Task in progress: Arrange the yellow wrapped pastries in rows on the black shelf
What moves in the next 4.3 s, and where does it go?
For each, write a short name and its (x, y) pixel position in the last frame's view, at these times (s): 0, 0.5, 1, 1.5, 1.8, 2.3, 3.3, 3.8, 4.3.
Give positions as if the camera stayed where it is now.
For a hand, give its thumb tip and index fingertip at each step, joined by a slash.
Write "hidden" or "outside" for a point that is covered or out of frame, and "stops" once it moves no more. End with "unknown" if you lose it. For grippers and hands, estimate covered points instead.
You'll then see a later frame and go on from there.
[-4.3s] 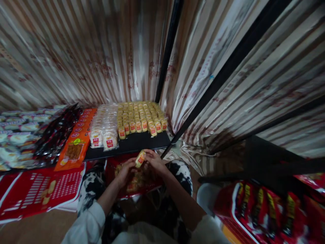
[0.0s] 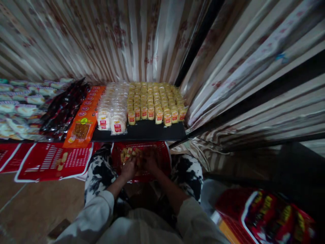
yellow wrapped pastry: hidden (143, 157) (148, 136) (158, 125) (161, 122) stops
left hand: (136, 169)/(138, 160) (142, 163)/(142, 158) (151, 139)/(148, 136) (157, 126)/(155, 121) (161, 123)/(158, 120) (159, 122)/(157, 119) (150, 140)/(153, 139) (134, 176)/(137, 175) (136, 170)/(139, 164)

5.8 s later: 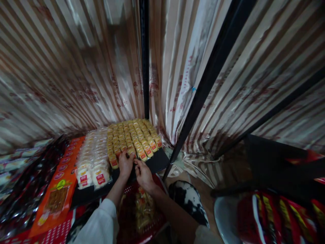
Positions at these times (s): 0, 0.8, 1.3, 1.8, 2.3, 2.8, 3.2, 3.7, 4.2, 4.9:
yellow wrapped pastry: hidden hidden hidden hidden hidden hidden hidden (132, 201) (135, 200) (131, 178)
left hand: (132, 153)/(129, 151) (132, 154)/(131, 156) (132, 156)/(134, 157) (130, 175)/(134, 172) (132, 221)/(135, 221) unknown

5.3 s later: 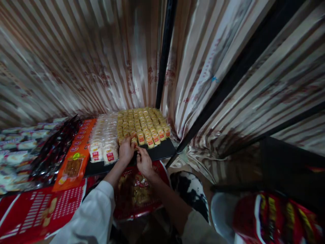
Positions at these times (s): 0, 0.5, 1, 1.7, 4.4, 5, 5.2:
yellow wrapped pastry: hidden hidden hidden hidden (144, 173) (140, 147) (142, 142)
left hand: (133, 142)/(133, 137) (134, 138)/(134, 133) (133, 149)/(134, 142) (135, 150)/(136, 142) (140, 173)/(139, 168) (138, 148)/(137, 142) (140, 144)/(139, 138)
right hand: (139, 156)/(135, 146) (139, 153)/(136, 143) (140, 152)/(137, 142) (142, 152)/(140, 140) (151, 169)/(148, 171) (150, 156)/(147, 149) (149, 153)/(145, 146)

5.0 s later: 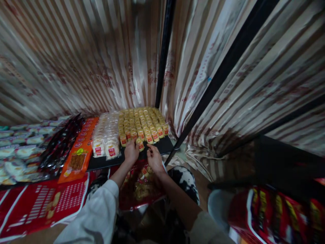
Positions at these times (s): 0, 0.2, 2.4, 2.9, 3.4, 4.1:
yellow wrapped pastry: hidden hidden hidden hidden (140, 175) (136, 153)
left hand: (138, 144)/(137, 138) (140, 140)/(139, 135) (139, 186)/(142, 184) (141, 188)/(143, 183) (133, 174)/(135, 171) (131, 154)/(130, 150)

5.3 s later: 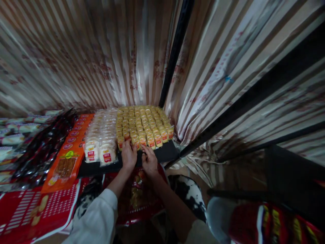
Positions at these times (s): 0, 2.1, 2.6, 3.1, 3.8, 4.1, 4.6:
yellow wrapped pastry: hidden hidden hidden (122, 182) (122, 184) (124, 185) (126, 169)

